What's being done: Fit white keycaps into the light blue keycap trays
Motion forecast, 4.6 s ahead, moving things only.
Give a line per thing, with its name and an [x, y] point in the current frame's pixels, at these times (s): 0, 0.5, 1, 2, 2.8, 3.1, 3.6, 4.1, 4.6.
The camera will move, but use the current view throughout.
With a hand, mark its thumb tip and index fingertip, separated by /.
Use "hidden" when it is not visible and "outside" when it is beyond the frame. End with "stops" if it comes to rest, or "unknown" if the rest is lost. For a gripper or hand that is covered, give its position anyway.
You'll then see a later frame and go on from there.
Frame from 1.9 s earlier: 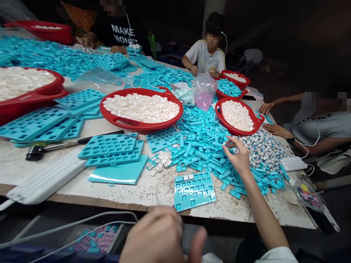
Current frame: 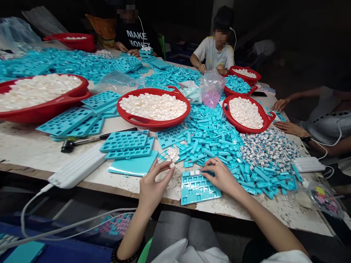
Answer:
white keycap: [172, 165] [196, 168] [202, 169] [203, 171] [202, 173] [202, 174] [203, 173] hidden hidden
left hand: [174, 168]/[172, 164] [196, 172]/[196, 165] [201, 173]/[204, 167] [202, 173]/[208, 170] [202, 174]/[207, 173] [201, 174]/[208, 172] [201, 174]/[207, 173] [202, 181]/[207, 169] [210, 190]/[208, 169]
right hand: [202, 174]/[199, 173] [202, 172]/[199, 167] [205, 171]/[203, 169] [204, 173]/[199, 172] [205, 176]/[200, 175] [205, 175]/[201, 174] [204, 176]/[200, 175] [242, 146]/[240, 145] [239, 149]/[238, 149]

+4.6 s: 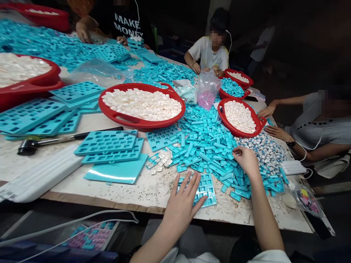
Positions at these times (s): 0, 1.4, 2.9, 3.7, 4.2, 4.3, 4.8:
light blue keycap tray: [196, 192] [185, 193] [186, 207] stops
white keycap: hidden [181, 176] [185, 186] stops
white keycap: hidden hidden hidden hidden [168, 174] [182, 178] [192, 182]
small white and blue key switch: [234, 151] [194, 174] [190, 184] hidden hidden hidden hidden
left hand: [205, 196]/[204, 174] [185, 179]/[182, 173] [189, 195]/[192, 180] [155, 173]/[159, 171] [170, 175]/[167, 173] [182, 178]/[179, 176] [191, 179]/[192, 176]
right hand: [234, 153]/[232, 153] [197, 176]/[193, 170] [191, 186]/[187, 184] [190, 186]/[188, 186] [190, 190]/[187, 174] [191, 189]/[188, 174] [193, 187]/[190, 181]

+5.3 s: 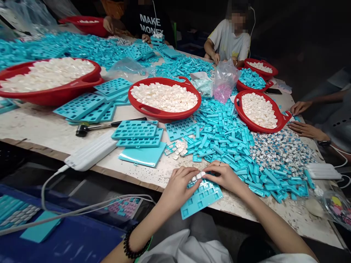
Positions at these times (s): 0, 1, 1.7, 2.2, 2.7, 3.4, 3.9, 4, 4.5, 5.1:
light blue keycap tray: [200, 196] [197, 196] [199, 195] [199, 196] [196, 190] [195, 181] stops
white keycap: [199, 176] hidden hidden hidden hidden [200, 167] stops
white keycap: [203, 174] hidden hidden hidden hidden [204, 166] stops
left hand: [200, 180]/[202, 173] [207, 181]/[210, 179] [209, 178]/[212, 178] [211, 179]/[211, 178] [209, 174]/[209, 174] [202, 170]/[205, 165] stops
right hand: [203, 177]/[201, 172] [203, 181]/[198, 176] [205, 179]/[199, 174] [206, 181]/[200, 177] [224, 157]/[221, 156] [254, 147]/[255, 148] [210, 168]/[203, 164] [210, 168]/[204, 161] [211, 168]/[203, 166] [211, 168]/[205, 168]

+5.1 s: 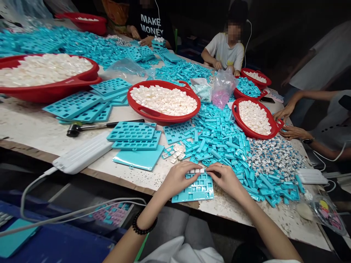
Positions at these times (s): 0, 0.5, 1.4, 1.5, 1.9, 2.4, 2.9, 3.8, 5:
small light blue plastic piece: hidden hidden [212, 157] [208, 166] [207, 169] [208, 170] [212, 165] hidden hidden
left hand: [200, 173]/[203, 169] [200, 173]/[203, 170] [201, 173]/[203, 170] [200, 173]/[203, 169] [201, 173]/[203, 169] [209, 175]/[209, 167] [208, 172]/[212, 164] [207, 177]/[211, 173] [198, 176]/[206, 171]
right hand: [209, 172]/[203, 172] [207, 173]/[202, 172] [215, 158]/[213, 156] [213, 168]/[210, 164] [211, 172]/[207, 168] [212, 171]/[207, 168] [217, 168]/[213, 164] [211, 174]/[206, 171] [253, 158]/[251, 157]

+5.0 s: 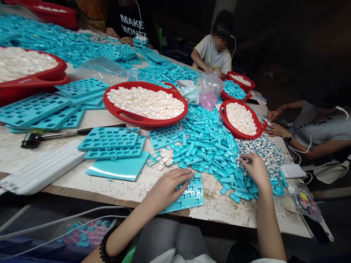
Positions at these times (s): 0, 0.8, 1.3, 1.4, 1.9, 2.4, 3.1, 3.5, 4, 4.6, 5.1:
white keycap: hidden hidden hidden hidden [163, 165] [189, 176] [196, 177] [200, 180] [204, 177] hidden hidden
left hand: [188, 182]/[196, 176] [185, 179]/[194, 175] [184, 177]/[191, 172] [176, 171]/[182, 167] [163, 168]/[164, 168] [187, 179]/[189, 173] [196, 180]/[197, 177] [199, 183]/[201, 179] [202, 180]/[202, 177] [201, 180]/[201, 178] [197, 182]/[201, 179]
right hand: [242, 158]/[240, 158] [201, 179]/[198, 176] [201, 179]/[196, 177] [201, 179]/[197, 178] [201, 180]/[197, 179] [202, 180]/[196, 178] [204, 181]/[195, 178] [202, 180]/[200, 176] [204, 177]/[202, 176] [202, 177]/[201, 177] [199, 179]/[203, 177]

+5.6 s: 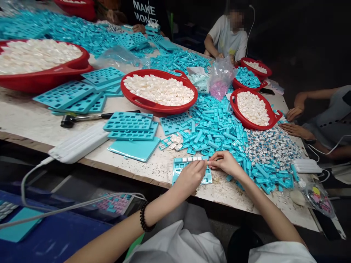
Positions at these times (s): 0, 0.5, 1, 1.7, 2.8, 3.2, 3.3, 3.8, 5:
white keycap: hidden hidden hidden hidden [178, 148] [189, 153] [194, 155] [196, 159] [196, 162]
left hand: [204, 169]/[208, 165] [206, 167]/[212, 161] [206, 167]/[212, 164] [188, 155]/[192, 153] [175, 149]/[177, 149] [187, 155]/[188, 154] [192, 158]/[192, 157] [195, 161]/[195, 161] [195, 164]/[195, 164]
right hand: [205, 165]/[209, 163] [251, 138]/[249, 138] [249, 138]/[248, 138] [204, 163]/[203, 161] stops

